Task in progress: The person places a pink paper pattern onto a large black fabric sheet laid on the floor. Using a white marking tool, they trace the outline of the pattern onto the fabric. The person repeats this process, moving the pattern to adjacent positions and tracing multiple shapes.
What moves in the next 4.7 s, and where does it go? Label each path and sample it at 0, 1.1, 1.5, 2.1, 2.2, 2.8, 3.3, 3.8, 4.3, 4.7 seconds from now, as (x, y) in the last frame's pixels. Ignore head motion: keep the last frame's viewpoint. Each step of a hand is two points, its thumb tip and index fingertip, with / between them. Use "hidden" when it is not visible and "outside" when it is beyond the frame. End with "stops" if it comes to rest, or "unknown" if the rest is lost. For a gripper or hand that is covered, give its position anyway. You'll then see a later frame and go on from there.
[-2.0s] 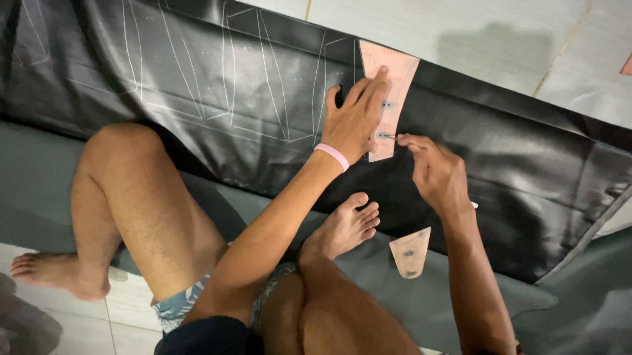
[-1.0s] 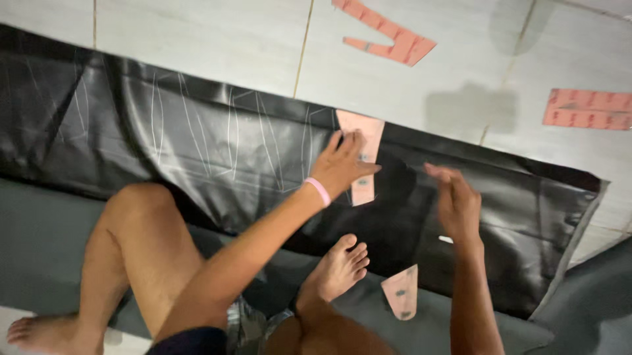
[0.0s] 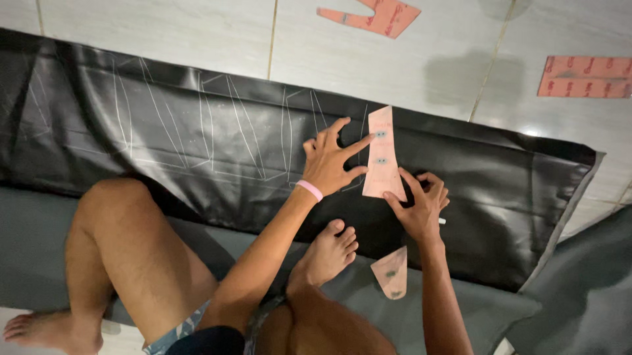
pink tapered paper pattern: (382, 158) (377, 157) (378, 156) (387, 160) (387, 160) (395, 163) (397, 168) (396, 160) (394, 153) (389, 152)
thin marking pen: hidden hidden hidden hidden hidden hidden (401, 122) (394, 164) (389, 197) (401, 162)
left hand: (365, 174)/(372, 140) (360, 172)/(366, 140) (362, 185)/(366, 137) (380, 189)/(392, 167) (381, 196)/(393, 176) (380, 204)/(396, 190) (401, 185)/(402, 176) (378, 176)/(395, 160) (374, 175)/(393, 157) (370, 177)/(385, 163)
right hand: (384, 197)/(401, 174) (381, 200)/(395, 173) (382, 200)/(395, 172) (421, 171)/(413, 163) (389, 190)/(380, 186) (386, 202)/(381, 195) (420, 126)/(408, 124) (430, 200)/(417, 181) (408, 208)/(401, 204) (426, 174)/(417, 170)

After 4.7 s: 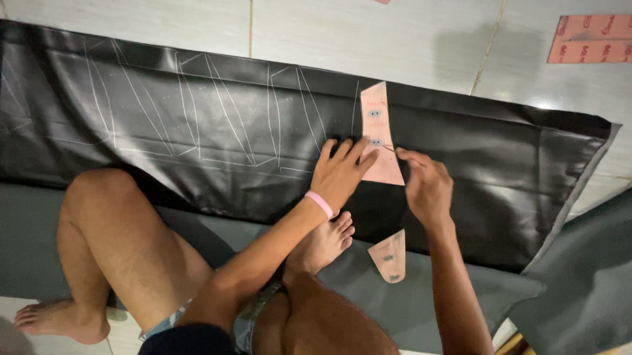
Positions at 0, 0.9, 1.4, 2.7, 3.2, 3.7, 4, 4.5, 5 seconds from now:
pink tapered paper pattern: (378, 139) (378, 142) (378, 144) (395, 132) (392, 133) (392, 133) (394, 133) stops
thin marking pen: (390, 149) (383, 120) (389, 123) hidden hidden hidden hidden hidden hidden
left hand: (359, 165)/(374, 150) (367, 167)/(381, 148) (369, 160)/(394, 143) (386, 175)/(373, 131) (386, 172)/(372, 127) (387, 173)/(373, 127) (388, 173)/(375, 129) (384, 170)/(378, 131) (395, 197)/(400, 181)
right hand: (415, 161)/(407, 157) (403, 123)/(396, 121) (409, 128)/(402, 125) (400, 179)/(415, 144) (402, 181)/(409, 149) (401, 183)/(409, 151) (402, 183)/(409, 151) (404, 183)/(412, 150) (410, 193)/(397, 184)

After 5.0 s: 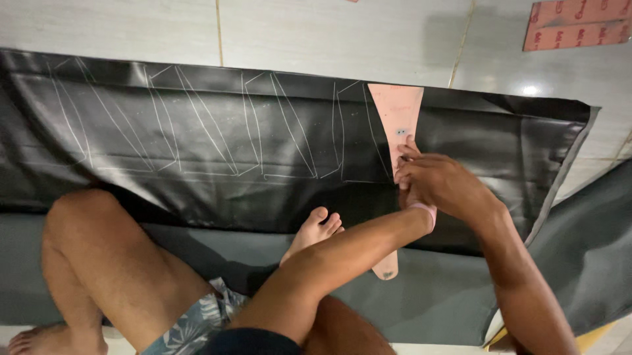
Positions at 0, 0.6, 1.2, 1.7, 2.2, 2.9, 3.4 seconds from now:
pink tapered paper pattern: (399, 125) (405, 128) (389, 126) (385, 126) (383, 120) stops
thin marking pen: hidden hidden hidden hidden (400, 175) (395, 154) (394, 126)
left hand: (400, 188)/(405, 170) (412, 193)/(412, 180) (401, 156)/(398, 134) (391, 153)/(395, 130) (385, 164)/(386, 116) (385, 164)/(381, 114) (385, 166)/(380, 111)
right hand: (418, 186)/(404, 178) (410, 188)/(398, 178) (411, 103)/(396, 96) (429, 160)/(415, 143) (427, 188)/(412, 180) (418, 161)/(410, 158) (418, 130)/(409, 127)

